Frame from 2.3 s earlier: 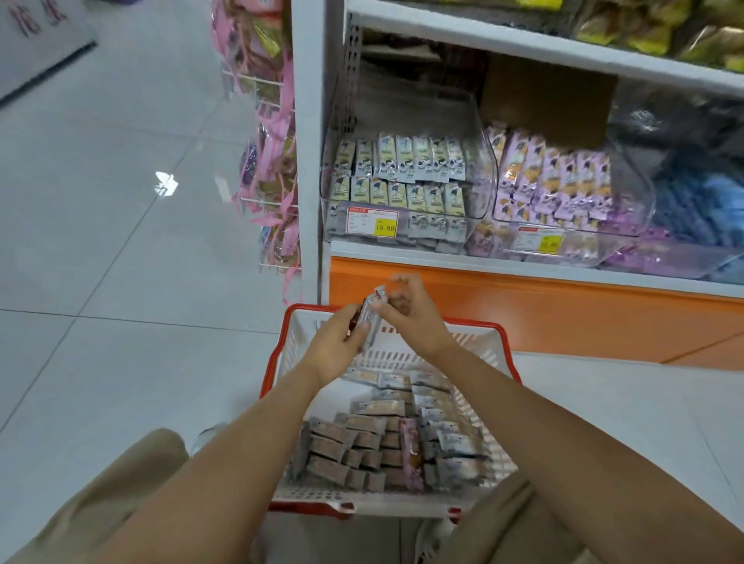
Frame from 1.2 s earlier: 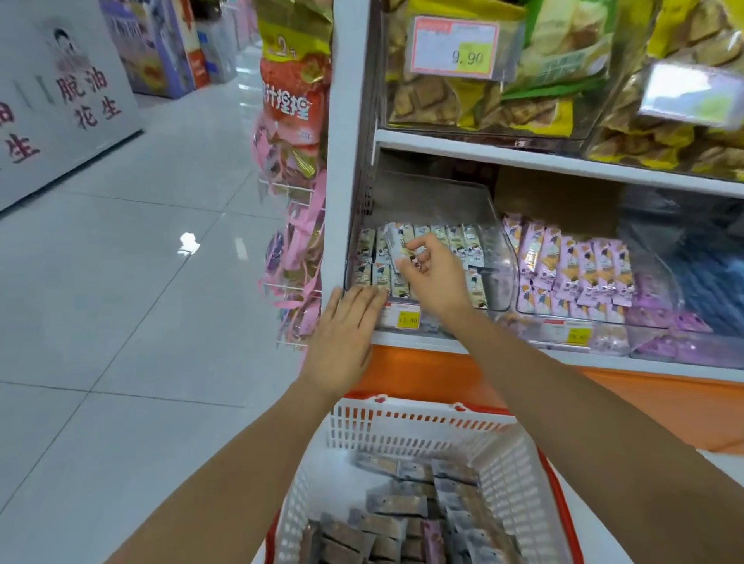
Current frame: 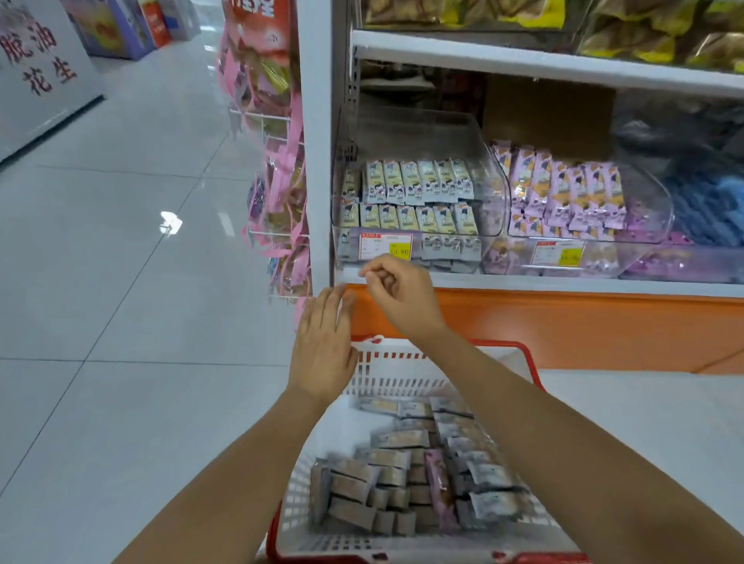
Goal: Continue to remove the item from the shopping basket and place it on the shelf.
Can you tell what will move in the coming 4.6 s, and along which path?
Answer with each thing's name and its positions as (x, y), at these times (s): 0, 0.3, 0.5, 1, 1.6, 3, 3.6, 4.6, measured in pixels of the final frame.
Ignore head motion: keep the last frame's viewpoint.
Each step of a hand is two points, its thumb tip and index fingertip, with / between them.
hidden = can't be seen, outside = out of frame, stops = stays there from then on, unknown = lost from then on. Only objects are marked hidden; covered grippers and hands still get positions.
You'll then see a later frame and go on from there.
green and white snack packet: hidden hidden hidden (444, 424) (442, 415) (400, 232) (358, 179) (354, 178)
left hand: (345, 345)/(346, 294) (342, 376)/(346, 332) (343, 382)/(347, 337) (360, 383)/(370, 336) (367, 375)/(374, 331) (347, 259)/(345, 227) (335, 279)/(355, 221) (401, 350)/(410, 307)
right hand: (370, 271)/(363, 278) (400, 365)/(396, 357) (429, 399)/(433, 389) (442, 433)/(446, 427) (444, 409)/(454, 411) (421, 244)/(422, 233) (354, 175)/(364, 179) (443, 322)/(437, 326)

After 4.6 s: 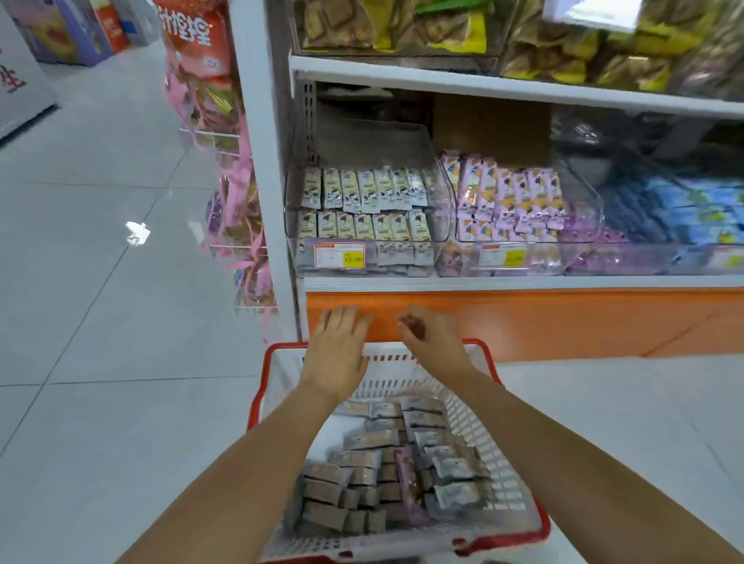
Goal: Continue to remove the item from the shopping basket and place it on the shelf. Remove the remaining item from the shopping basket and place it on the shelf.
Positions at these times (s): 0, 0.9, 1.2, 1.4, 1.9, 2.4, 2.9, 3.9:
green and white snack packet: hidden (418, 434) (420, 429) (414, 396) (411, 333) (430, 244) (426, 226) (421, 219)
left hand: (361, 353)/(369, 311) (368, 378)/(371, 336) (365, 381)/(370, 336) (371, 376)/(371, 337) (385, 320)/(383, 318) (362, 263)/(360, 226) (350, 287)/(359, 229) (365, 354)/(380, 308)
right hand: (400, 324)/(394, 328) (414, 445)/(422, 425) (419, 430)/(426, 428) (419, 395)/(422, 389) (425, 343)/(427, 327) (436, 253)/(444, 244) (416, 224)/(426, 219) (421, 300)/(418, 296)

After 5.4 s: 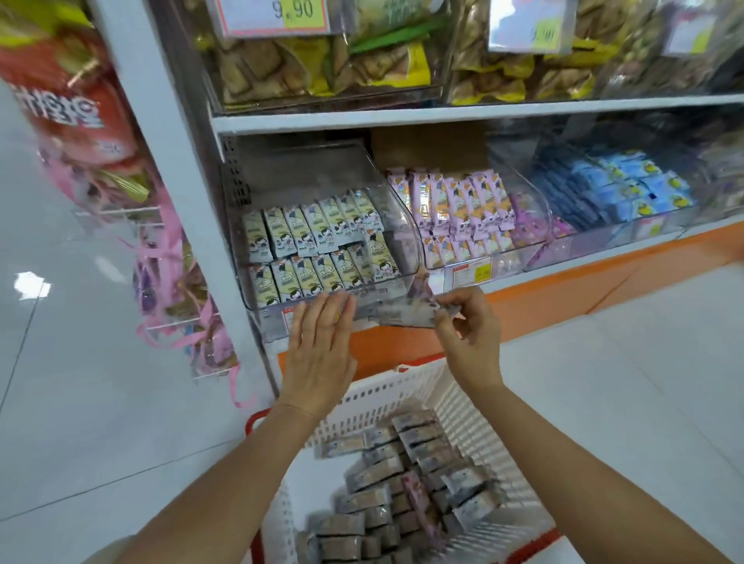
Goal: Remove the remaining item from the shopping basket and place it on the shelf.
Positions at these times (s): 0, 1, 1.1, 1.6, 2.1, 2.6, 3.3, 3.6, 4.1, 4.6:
green and white snack packet: (407, 313) (368, 257) (367, 258) (366, 257) stops
green and white snack packet: hidden hidden hidden hidden hidden (451, 485) (420, 315) (375, 267) (347, 257) (346, 256)
left hand: (341, 346)/(343, 296) (309, 348)/(324, 287) (310, 350)/(325, 287) (315, 353)/(324, 287) (369, 404)/(379, 360) (358, 426)/(358, 375) (327, 349)/(332, 287) (320, 351)/(323, 281) (323, 347)/(320, 281) (319, 353)/(322, 285)
right hand: (439, 309)/(439, 303) (377, 271)/(372, 274) (378, 271)/(373, 273) (374, 273)/(373, 260) (433, 403)/(431, 390) (454, 486)/(447, 467) (438, 327)/(443, 315) (385, 279)/(393, 269) (351, 270)/(352, 265) (377, 286)/(367, 268)

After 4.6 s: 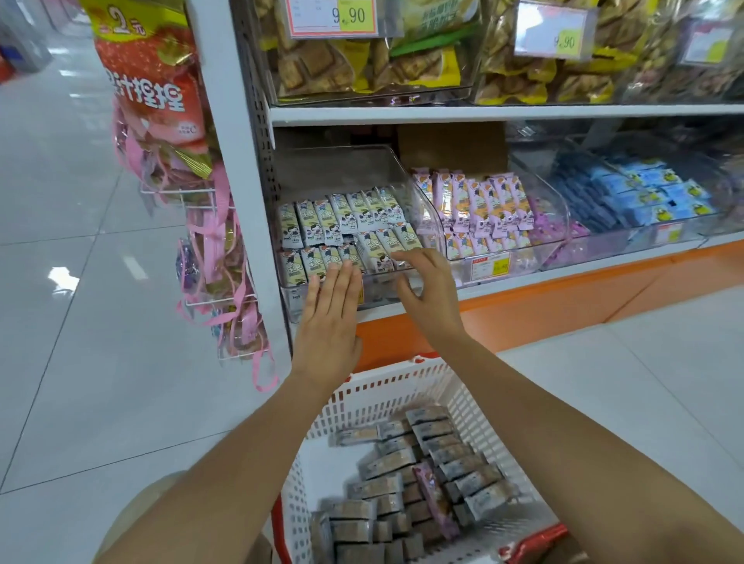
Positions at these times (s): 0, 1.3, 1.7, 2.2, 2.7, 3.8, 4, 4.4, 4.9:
green and white snack packet: hidden (465, 483) (438, 411) (403, 261) (361, 256) (352, 249) stops
green and white snack packet: hidden hidden hidden hidden hidden hidden hidden (462, 484) (450, 451)
left hand: (345, 334)/(351, 270) (372, 414)/(370, 363) (372, 387)/(381, 337) (326, 333)/(330, 269) (328, 327)/(327, 264) (377, 406)/(383, 357) (377, 414)/(372, 362) stops
right hand: (402, 273)/(393, 256) (469, 490)/(460, 475) (444, 410)/(440, 387) (430, 259)/(435, 255) (362, 262)/(368, 254) (442, 407)/(437, 392) (450, 457)/(446, 438) (464, 493)/(454, 469) (454, 447)/(447, 421)

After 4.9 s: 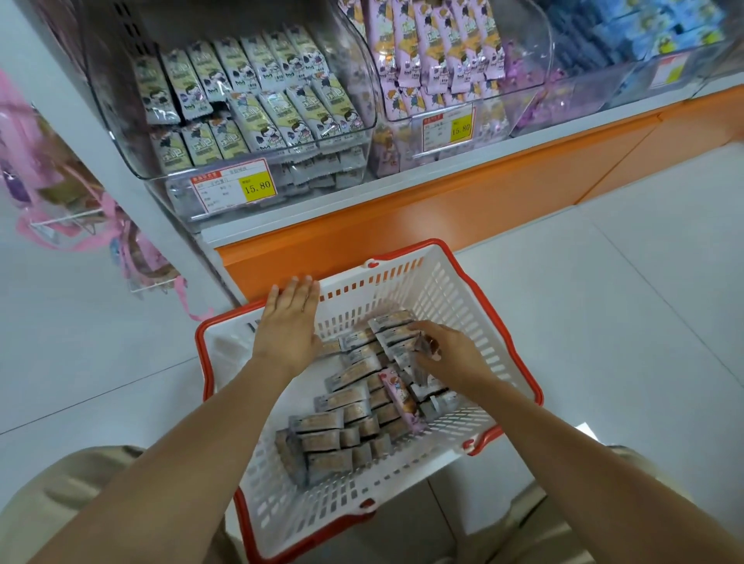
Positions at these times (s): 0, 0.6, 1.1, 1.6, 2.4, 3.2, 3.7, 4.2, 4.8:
green and white snack packet: (413, 355) (335, 173) (241, 133) (229, 133) (227, 126) stops
green and white snack packet: hidden hidden hidden hidden hidden (410, 367) (389, 303) (285, 122) (188, 136)
left hand: (323, 328)/(314, 272) (221, 254)/(196, 159) (222, 246)/(175, 144) (215, 249)/(183, 150) (324, 308)/(322, 253) (321, 329)/(313, 275) (307, 306)/(298, 243) (213, 258)/(182, 165) (195, 267)/(174, 172)
right hand: (415, 351)/(408, 326) (358, 176)/(372, 162) (237, 135)/(243, 125) (229, 135)/(233, 137) (397, 294)/(388, 277) (418, 370)/(415, 349) (398, 289)/(391, 273) (316, 130)/(325, 111) (187, 137)/(190, 136)

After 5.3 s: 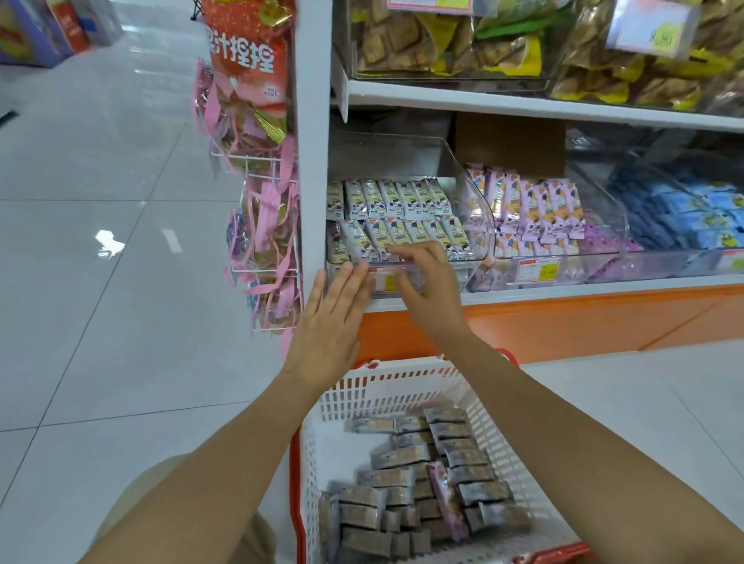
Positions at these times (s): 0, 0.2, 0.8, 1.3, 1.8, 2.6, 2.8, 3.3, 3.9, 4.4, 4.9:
green and white snack packet: hidden hidden (464, 476) (467, 487) (441, 378) (351, 244) (341, 238) stops
pink snack packet: (448, 500) (448, 500) (448, 500) (448, 500) (448, 500) (448, 500) (448, 500) (448, 500) (448, 500) (437, 484) (447, 426)
left hand: (344, 336)/(364, 275) (373, 367)/(393, 315) (375, 405)/(378, 356) (371, 405)/(377, 358) (365, 374)/(370, 329) (326, 319)/(327, 259) (324, 314)/(327, 260) (334, 327)/(337, 269) (381, 393)/(385, 343) (369, 402)/(375, 352) (389, 388)/(396, 339)
right hand: (398, 265)/(390, 249) (438, 306)/(431, 287) (456, 479)/(458, 460) (466, 487)/(463, 472) (454, 364)/(459, 361) (354, 251)/(355, 239) (342, 260)/(347, 252) (375, 260)/(367, 250) (449, 426)/(451, 412) (448, 505)/(446, 474) (452, 427)/(453, 415)

